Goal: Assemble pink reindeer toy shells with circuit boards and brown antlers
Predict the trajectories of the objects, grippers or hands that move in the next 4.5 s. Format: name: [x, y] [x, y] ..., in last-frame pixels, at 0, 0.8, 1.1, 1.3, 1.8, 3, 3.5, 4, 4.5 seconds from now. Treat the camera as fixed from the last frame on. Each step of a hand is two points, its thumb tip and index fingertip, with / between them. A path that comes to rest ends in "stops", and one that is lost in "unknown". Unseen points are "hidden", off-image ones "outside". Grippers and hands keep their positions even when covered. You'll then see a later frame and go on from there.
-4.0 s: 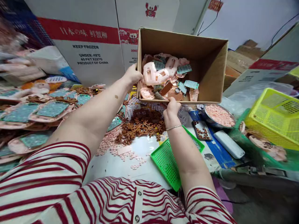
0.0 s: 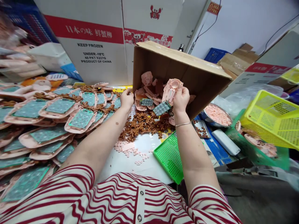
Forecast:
brown cardboard box of toy parts: [177, 81] [175, 88] stops
pink toy shell: [172, 91] [112, 157] [99, 182] [94, 197] [99, 198] [120, 181] [93, 153] [110, 170] [113, 162]
teal and brown circuit board: [162, 108] [120, 189] [126, 190] [132, 192] hidden hidden [102, 183] [103, 203] [109, 194]
left hand: [136, 93]/[135, 89] [98, 145]/[120, 135] [103, 151]/[127, 165] [94, 177]/[122, 166] [106, 164]/[118, 164] [117, 177]/[123, 167] [79, 150]/[106, 137] [110, 155]/[120, 158] [105, 148]/[122, 147]
right hand: [181, 82]/[176, 89] [117, 146]/[117, 149] [94, 182]/[101, 173] [96, 183]/[103, 162] [112, 175]/[105, 164] unknown

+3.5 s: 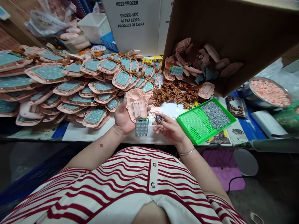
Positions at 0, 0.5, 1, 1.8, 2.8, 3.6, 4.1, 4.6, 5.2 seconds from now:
pink toy shell: [137, 105] [148, 119] [148, 117] [150, 118] [152, 115] [153, 125] [154, 128] [153, 128] [151, 129]
teal and brown circuit board: [142, 127] [143, 138] [145, 138] [152, 138] [154, 134] [161, 135] [166, 136] [164, 138] [162, 139]
left hand: [130, 97]/[145, 95] [148, 109]/[154, 114] [143, 105]/[156, 108] [146, 106]/[158, 109] [149, 106]/[159, 107] [156, 116]/[164, 111] [155, 111]/[164, 112] [155, 111]/[163, 113] [158, 121]/[158, 117]
right hand: [161, 122]/[156, 114] [157, 120]/[156, 114] [159, 118]/[161, 111] [159, 116]/[158, 112] [163, 116]/[162, 112] [161, 117]/[159, 112] [162, 116]/[158, 115] [158, 117]/[158, 114] [156, 122]/[155, 110]

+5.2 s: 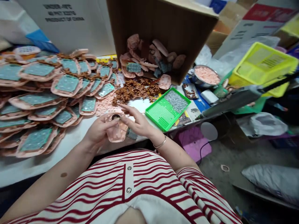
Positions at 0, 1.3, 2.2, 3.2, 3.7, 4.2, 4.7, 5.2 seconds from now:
pink toy shell: [116, 128] [119, 133] [122, 131] [122, 131] [123, 131] [123, 133] stops
teal and brown circuit board: [132, 134] [126, 117] [128, 116] [131, 113] [131, 112] [132, 113] [131, 114] [137, 114]
left hand: [121, 117]/[122, 113] [129, 126]/[128, 121] [129, 119]/[127, 122] [129, 120]/[128, 122] [128, 120]/[129, 123] [128, 124]/[131, 125] [132, 125]/[130, 127] [134, 125]/[132, 127]
right hand: [120, 119]/[117, 107] [128, 108]/[127, 105] [131, 111]/[132, 107] [133, 111]/[135, 112] [132, 112]/[132, 111] [131, 111]/[132, 110] [131, 112]/[130, 113] [138, 110]/[139, 110]

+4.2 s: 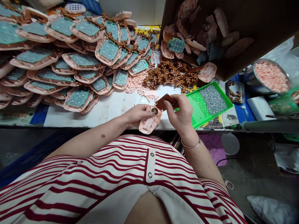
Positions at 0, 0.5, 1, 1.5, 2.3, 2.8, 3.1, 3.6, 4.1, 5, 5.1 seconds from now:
teal and brown circuit board: [165, 103] [165, 103] [169, 106] [165, 103] [164, 105] [163, 109] [160, 109] [156, 112] [151, 116] stops
left hand: [158, 113]/[159, 115] [161, 115]/[157, 117] [163, 117]/[159, 118] [159, 112]/[156, 115] [157, 116]/[157, 113] [157, 118]/[156, 114] [157, 117]/[156, 115] [153, 112]/[154, 110] [153, 111]/[155, 107] stops
right hand: [166, 101]/[167, 100] [164, 102]/[163, 102] [171, 102]/[173, 102] [164, 102]/[166, 100] [162, 105]/[164, 102] [162, 110]/[158, 107] [159, 109]/[154, 107] [161, 116]/[154, 110] [155, 122]/[148, 118] stops

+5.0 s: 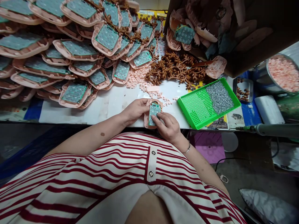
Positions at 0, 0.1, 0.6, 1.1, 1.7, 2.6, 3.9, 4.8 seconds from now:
pink toy shell: [153, 114] [153, 115] [152, 115] [152, 117] [151, 117] [152, 111] [152, 112] [172, 125]
teal and brown circuit board: [154, 114] [154, 115] [153, 115] [153, 118] [152, 119] [152, 113] [152, 112] [172, 125]
left hand: [157, 109]/[159, 104] [156, 110]/[159, 104] [155, 109]/[157, 105] [157, 112]/[158, 108] [157, 112]/[158, 109] [158, 114]/[160, 102] [158, 113]/[161, 103] [179, 128]/[182, 120]
right hand: [157, 122]/[150, 117] [157, 122]/[150, 117] [157, 123]/[149, 117] [160, 110]/[157, 104] [156, 105]/[154, 101] [147, 123]/[155, 102] [151, 118]/[154, 101] unknown

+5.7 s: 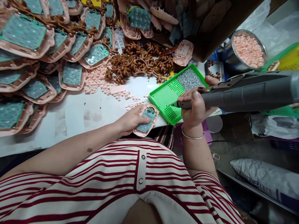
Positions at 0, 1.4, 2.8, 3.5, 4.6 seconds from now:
gray electric screwdriver: [243, 95] [218, 155] hidden [230, 93] hidden
right hand: [195, 91]/[200, 70] [159, 144]/[162, 139] unknown

